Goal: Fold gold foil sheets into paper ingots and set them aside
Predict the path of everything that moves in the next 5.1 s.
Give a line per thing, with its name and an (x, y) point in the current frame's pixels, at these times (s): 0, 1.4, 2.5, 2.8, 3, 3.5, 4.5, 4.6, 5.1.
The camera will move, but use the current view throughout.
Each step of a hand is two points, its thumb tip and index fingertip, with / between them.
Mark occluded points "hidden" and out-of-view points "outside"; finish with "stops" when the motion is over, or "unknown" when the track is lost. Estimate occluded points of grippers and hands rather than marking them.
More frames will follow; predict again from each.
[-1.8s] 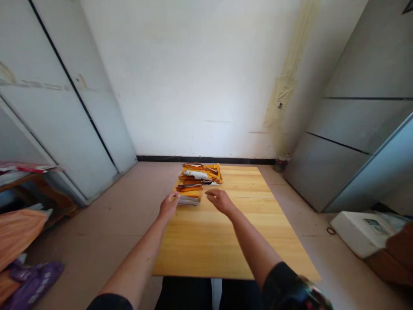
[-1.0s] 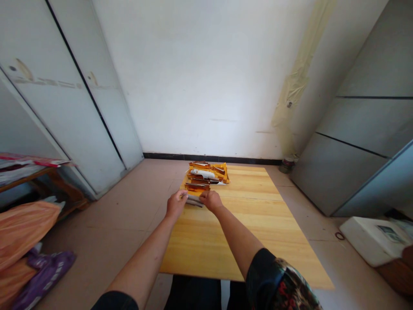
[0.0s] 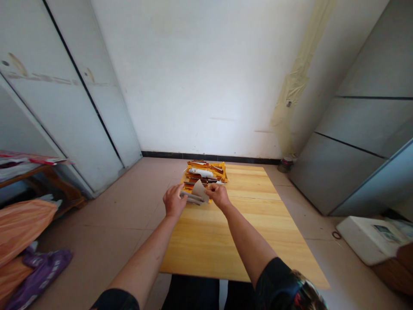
gold foil sheet with white back: (200, 191) (226, 228) (227, 219) (226, 233) (226, 231) (226, 224) (226, 231) (226, 234) (226, 237)
left hand: (184, 194)/(184, 184) (227, 223)/(228, 226) (215, 224)/(223, 218) (211, 240)/(217, 241) (211, 241)/(219, 241) (217, 234)/(224, 223) (217, 253)/(224, 230) (216, 257)/(224, 232) (218, 264)/(224, 236)
right hand: (205, 191)/(208, 194) (233, 219)/(231, 215) (236, 229)/(231, 231) (239, 255)/(233, 254) (240, 255)/(233, 248) (230, 242)/(229, 223) (229, 256)/(229, 232) (230, 259)/(229, 233) (231, 264)/(230, 238)

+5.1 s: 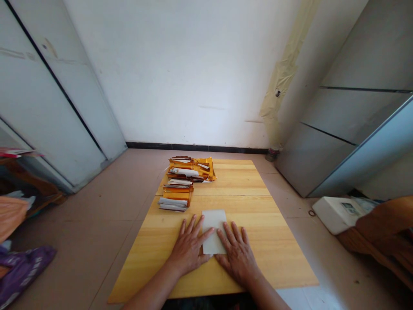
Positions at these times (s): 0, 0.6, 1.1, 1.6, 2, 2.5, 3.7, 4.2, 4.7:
gold foil sheet with white back: (214, 231) (215, 221) (213, 217) stops
left hand: (205, 257)/(212, 230) (208, 231)/(213, 227) (206, 221)/(208, 206) (209, 222)/(216, 216) (209, 226)/(214, 216) (208, 224)/(211, 210) (207, 219)/(208, 209) (206, 216)/(208, 209) (208, 215)/(213, 207)
right hand: (218, 257)/(218, 232) (221, 230)/(217, 230) (222, 214)/(221, 205) (223, 215)/(221, 210) (223, 212)/(223, 208) (223, 212)/(222, 211) (223, 212)/(224, 212) (224, 211)/(224, 213) (224, 216)/(224, 210)

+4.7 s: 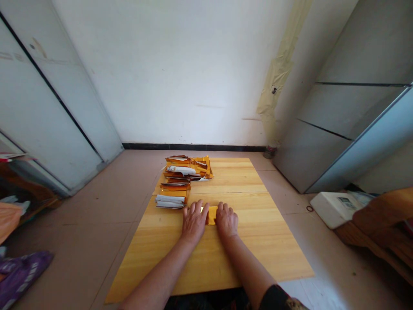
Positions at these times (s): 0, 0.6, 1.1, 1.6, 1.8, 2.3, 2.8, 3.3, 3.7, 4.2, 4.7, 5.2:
left hand: (205, 213)/(209, 206) (208, 220)/(212, 217) (207, 221)/(212, 215) (205, 221)/(212, 215) (206, 222)/(213, 214) (210, 225)/(213, 219) (212, 228)/(212, 220) (212, 223)/(213, 222) (206, 220)/(209, 220) (204, 213)/(208, 203) (206, 213)/(209, 207) (208, 214)/(209, 212)
right hand: (220, 214)/(220, 208) (221, 214)/(221, 212) (213, 230)/(211, 232) (222, 222)/(218, 217) (213, 222)/(214, 211) (215, 225)/(217, 212) (220, 229)/(220, 223) (220, 224)/(217, 219) (222, 220)/(220, 221) (223, 210)/(223, 210) stops

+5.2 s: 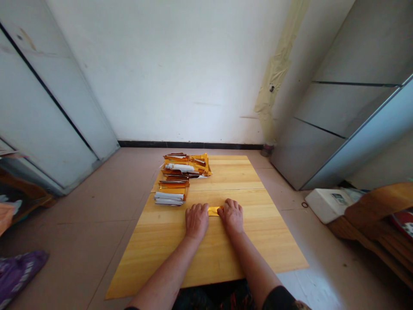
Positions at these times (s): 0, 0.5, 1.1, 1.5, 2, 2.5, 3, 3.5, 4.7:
left hand: (207, 210)/(208, 209) (208, 211)/(208, 214) (207, 213)/(208, 214) (206, 213)/(208, 213) (200, 214)/(208, 211) (200, 215)/(208, 211) (203, 215)/(207, 208) (202, 216)/(206, 211) (205, 213)/(211, 213)
right hand: (221, 208)/(222, 209) (221, 208)/(224, 207) (217, 210)/(215, 213) (214, 212)/(214, 214) (229, 210)/(229, 212) (221, 213)/(222, 206) (219, 212)/(217, 204) (220, 214)/(217, 213) (222, 213)/(220, 217)

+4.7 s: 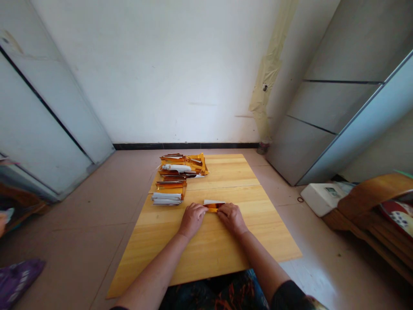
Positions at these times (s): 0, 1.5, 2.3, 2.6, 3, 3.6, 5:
left hand: (203, 211)/(209, 211) (205, 210)/(208, 211) (210, 216)/(213, 211) (210, 215)/(214, 211) (209, 216)/(214, 211) (209, 216)/(214, 211) (200, 224)/(205, 213)
right hand: (219, 211)/(218, 215) (222, 208)/(226, 209) (222, 208)/(221, 211) (217, 206)/(220, 200) (221, 207)/(225, 197) stops

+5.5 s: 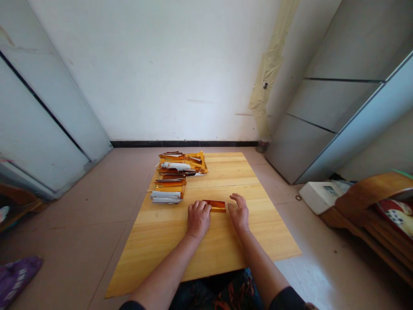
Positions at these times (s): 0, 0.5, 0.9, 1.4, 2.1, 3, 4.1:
gold foil sheet with white back: (215, 207) (215, 208) (214, 208) (213, 206) (213, 208) (215, 213) (217, 215)
left hand: (209, 210)/(211, 209) (209, 217)/(211, 213) (206, 221)/(210, 216) (199, 213)/(201, 206) (200, 214)/(206, 209) (199, 215)/(207, 214) (209, 215)/(214, 214)
right hand: (231, 204)/(229, 197) (224, 211)/(220, 208) (222, 208)/(220, 208) (219, 207)/(221, 207) (224, 215)/(217, 212) (231, 214)/(222, 208) (220, 211)/(219, 200)

